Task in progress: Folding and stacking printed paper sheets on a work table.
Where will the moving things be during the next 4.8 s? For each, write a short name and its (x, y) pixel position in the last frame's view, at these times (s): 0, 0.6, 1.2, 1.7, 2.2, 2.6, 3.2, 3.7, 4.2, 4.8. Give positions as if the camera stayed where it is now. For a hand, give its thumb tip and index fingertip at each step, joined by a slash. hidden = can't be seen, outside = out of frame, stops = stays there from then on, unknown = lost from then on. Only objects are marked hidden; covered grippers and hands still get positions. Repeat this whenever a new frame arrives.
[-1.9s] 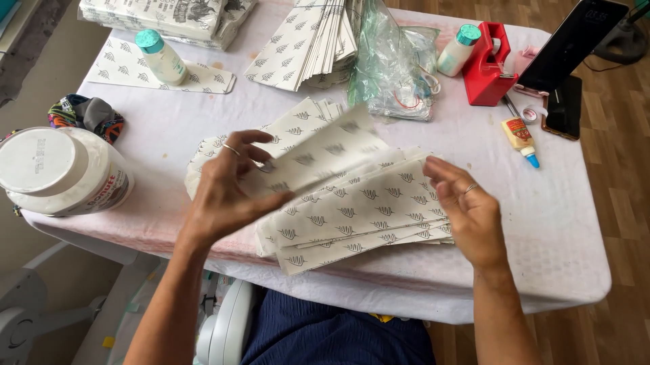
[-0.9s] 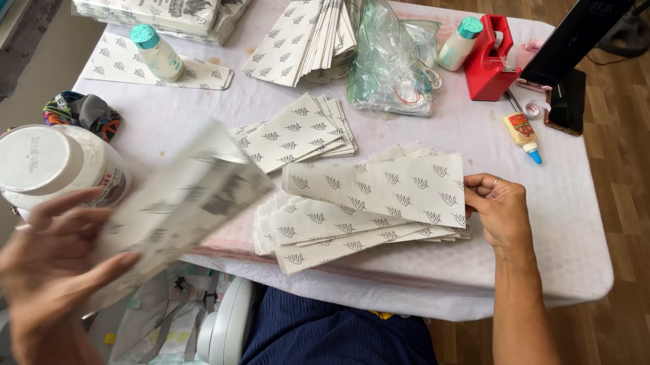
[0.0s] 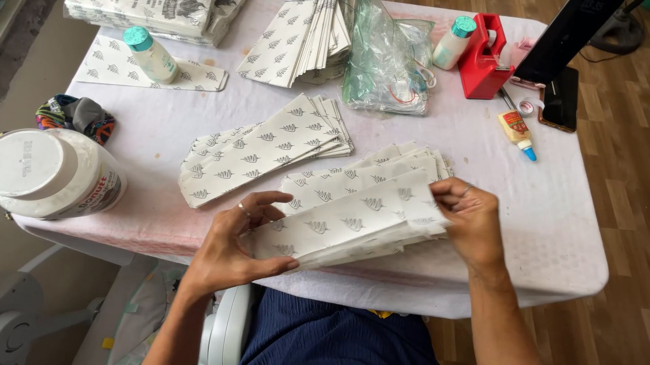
leaf-print paper sleeve: (327, 229) (250, 195) (347, 203) (348, 214) (348, 214) hidden hidden hidden hidden hidden
leaf-print paper sleeve: (418, 205) (365, 213) hidden hidden hidden hidden hidden hidden hidden hidden
leaf-print paper sleeve: (261, 152) (261, 152) (261, 152) (270, 140) (330, 170) (341, 197) (280, 216) (271, 215) (329, 221) (223, 224)
leaf-print paper sleeve: hidden hidden hidden hidden hidden hidden (406, 188) (387, 192) (387, 192) hidden
leaf-print paper sleeve: hidden hidden hidden hidden hidden hidden hidden hidden (415, 200) (369, 195)
left hand: (294, 263)/(287, 198) (236, 238)/(224, 177) (309, 175)/(311, 146) (265, 176)/(239, 133) (310, 230)/(292, 144) (322, 228)/(325, 174) (269, 249)/(264, 185) (247, 252)/(240, 197) (316, 263)/(314, 195) (199, 265)/(180, 205)
right hand: (422, 199)/(422, 190) (466, 175)/(461, 168) (385, 225)/(380, 216) (398, 223)/(391, 213) (449, 164)/(430, 147) (413, 191)/(423, 174) (450, 183)/(454, 179) (431, 182)/(426, 182) (414, 211)/(412, 196) (463, 174)/(457, 169)

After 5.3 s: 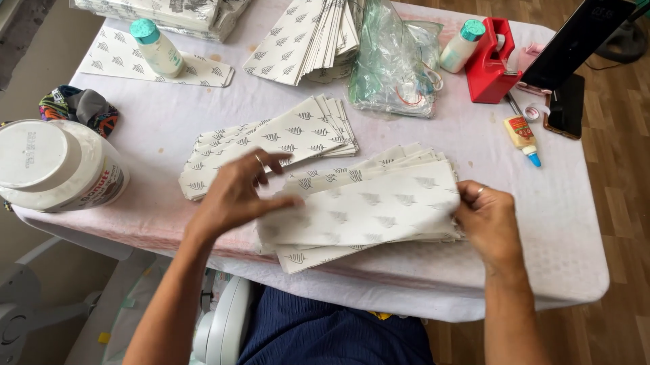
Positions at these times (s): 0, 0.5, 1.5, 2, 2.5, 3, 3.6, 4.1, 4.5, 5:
leaf-print paper sleeve: (269, 140) (275, 142) (345, 206) (173, 202) (337, 222) (305, 215) (312, 173) (357, 204) (342, 206) (342, 206)
leaf-print paper sleeve: hidden hidden (423, 191) (375, 195) (348, 180) hidden hidden hidden hidden hidden
leaf-print paper sleeve: hidden hidden hidden hidden hidden (454, 198) (374, 214) hidden hidden hidden
left hand: (294, 206)/(287, 162) (276, 182)/(244, 133) (320, 246)/(323, 179) (150, 245)/(116, 187) (316, 262)/(317, 201) (285, 255)/(283, 189) (280, 200)/(266, 200) (377, 247)/(350, 201) (275, 180)/(248, 137) (269, 176)/(233, 122)
right hand: (441, 197)/(438, 195) (393, 231)/(377, 207) (419, 197)/(420, 182) (457, 197)/(459, 190) (403, 220)/(407, 209) (510, 198)/(522, 178) (437, 201)/(437, 198) (452, 190)/(450, 169) (397, 220)/(392, 213) (414, 201)/(407, 187)

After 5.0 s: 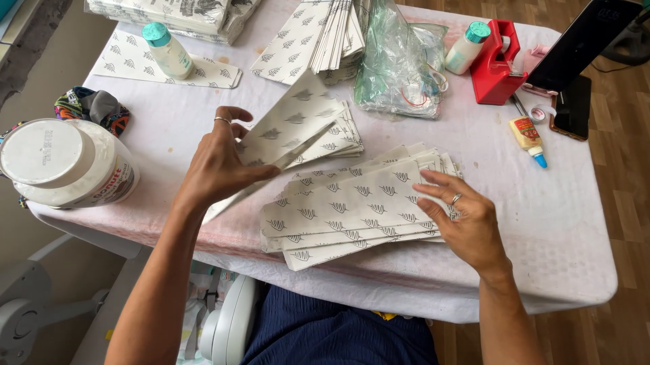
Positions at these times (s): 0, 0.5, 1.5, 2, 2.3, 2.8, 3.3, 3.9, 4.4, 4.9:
leaf-print paper sleeve: (274, 137) (350, 198) (339, 212) (278, 211) (216, 195) (352, 210) (337, 214) (337, 214) (337, 214) hidden
leaf-print paper sleeve: hidden hidden hidden (407, 191) (381, 188) (348, 175) (348, 175) (348, 175) (348, 175) hidden
leaf-print paper sleeve: hidden (274, 146) (274, 146) (274, 146) (274, 146) (274, 146) (282, 139) (283, 142) (245, 118) (351, 196)
left hand: (275, 175)/(241, 122) (323, 236)/(323, 164) (309, 256)/(312, 192) (250, 254)/(246, 190) (185, 245)/(163, 173) (344, 217)/(334, 213) (286, 174)/(268, 128) (275, 186)/(252, 137) (253, 167)/(216, 112) (323, 237)/(331, 173)
right hand: (419, 200)/(412, 187) (416, 191)/(426, 174) (411, 210)/(417, 188) (460, 196)/(465, 180) (464, 194)/(456, 190) (467, 176)/(467, 158) (383, 240)/(379, 222) (386, 241)/(379, 222) (399, 235)/(399, 212) (440, 180)/(436, 162)

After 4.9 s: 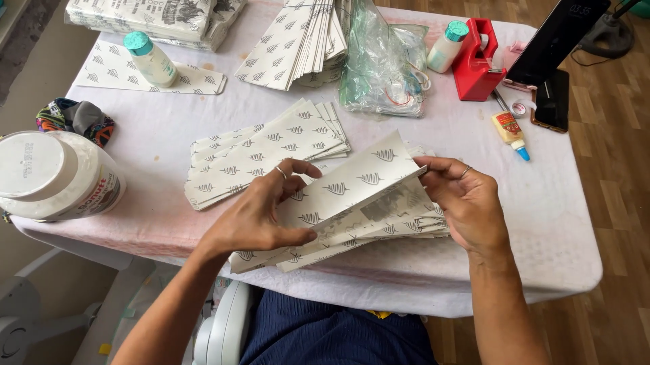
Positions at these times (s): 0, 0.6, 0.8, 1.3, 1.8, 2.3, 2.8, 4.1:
leaf-print paper sleeve: (335, 198) (298, 216) (177, 208) (329, 221) (314, 232) (225, 222) (354, 208) (352, 201)
leaf-print paper sleeve: hidden (419, 188) (376, 184) (317, 182) (317, 182) hidden hidden hidden
leaf-print paper sleeve: hidden hidden hidden hidden (415, 201) (361, 194) hidden hidden
left hand: (310, 239)/(316, 176) (264, 261)/(270, 200) (154, 264)/(124, 199) (301, 262)/(308, 197) (279, 281)/(284, 209) (212, 267)/(200, 202) (281, 192)/(270, 150) (245, 180)/(226, 144)
right hand: (425, 178)/(420, 161) (444, 184)/(451, 178) (454, 197)/(456, 182) (399, 223)/(404, 201) (434, 193)/(436, 186) (454, 178)/(447, 174) (427, 196)/(425, 193) (446, 193)/(443, 185)

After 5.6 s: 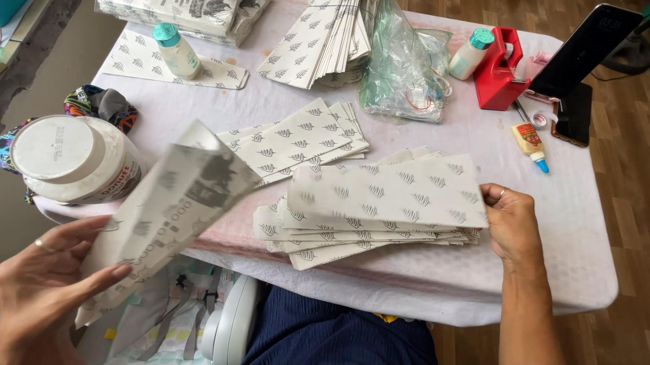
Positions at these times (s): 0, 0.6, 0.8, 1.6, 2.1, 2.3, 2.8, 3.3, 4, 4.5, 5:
leaf-print paper sleeve: (173, 213) (348, 225) (334, 234) (334, 222) (367, 199) (367, 199) (367, 199) hidden hidden hidden hidden
leaf-print paper sleeve: (388, 193) (360, 184) (360, 184) hidden hidden hidden hidden hidden hidden hidden hidden
leaf-print paper sleeve: hidden hidden (434, 206) (349, 181) hidden hidden hidden hidden hidden hidden hidden
leaf-print paper sleeve: (284, 140) (284, 140) (284, 140) (284, 140) (285, 138) (286, 143) (272, 130) (358, 200) (189, 207) (351, 223) (185, 221)
leaf-print paper sleeve: hidden hidden hidden hidden hidden hidden hidden hidden (377, 194) (343, 187) hidden
leaf-print paper sleeve: hidden hidden hidden hidden hidden hidden hidden hidden hidden (438, 208) (385, 192)
left hand: (124, 270)/(108, 218) (308, 270)/(310, 212) (299, 274)/(298, 216) (289, 260)/(294, 203) (276, 184)/(253, 133) (273, 185)/(257, 139) (260, 171)/(244, 126) (314, 237)/(320, 178) (135, 283)/(109, 216) (313, 271)/(317, 209) (133, 293)/(113, 227)
right hand: (468, 207)/(467, 193) (421, 221)/(426, 202) (432, 216)/(437, 197) (401, 221)/(408, 192) (468, 197)/(467, 178) (459, 204)/(459, 189) (459, 194)/(456, 181) (419, 201)/(428, 181) (467, 190)/(462, 185) (424, 221)/(428, 203) (467, 201)/(470, 188)

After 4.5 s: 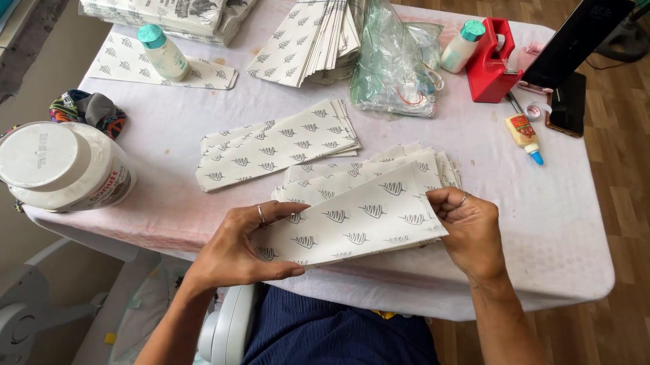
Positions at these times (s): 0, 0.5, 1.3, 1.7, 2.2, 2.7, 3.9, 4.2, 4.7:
leaf-print paper sleeve: (340, 221) (176, 224) (362, 203) (359, 200) (359, 200) hidden hidden hidden hidden
leaf-print paper sleeve: (429, 203) (378, 188) hidden hidden hidden hidden hidden hidden hidden
leaf-print paper sleeve: (274, 145) (274, 145) (274, 145) (276, 141) (260, 124) (344, 189) (328, 221) (296, 226) (250, 216)
leaf-print paper sleeve: hidden hidden hidden hidden hidden hidden hidden (422, 198) (380, 193)
left hand: (302, 271)/(305, 208) (123, 299)/(99, 233) (266, 174)/(253, 137) (262, 184)/(249, 132) (243, 153)/(226, 113) (298, 225)/(307, 170) (286, 270)/(287, 208) (251, 278)/(251, 217) (197, 279)/(184, 214)
right hand: (415, 216)/(418, 198) (459, 194)/(462, 181) (441, 186)/(436, 186) (460, 191)/(458, 182) (459, 187)/(455, 180) (407, 182)/(417, 169) (409, 208)/(411, 199) (446, 197)/(451, 178) (447, 177)/(442, 176)

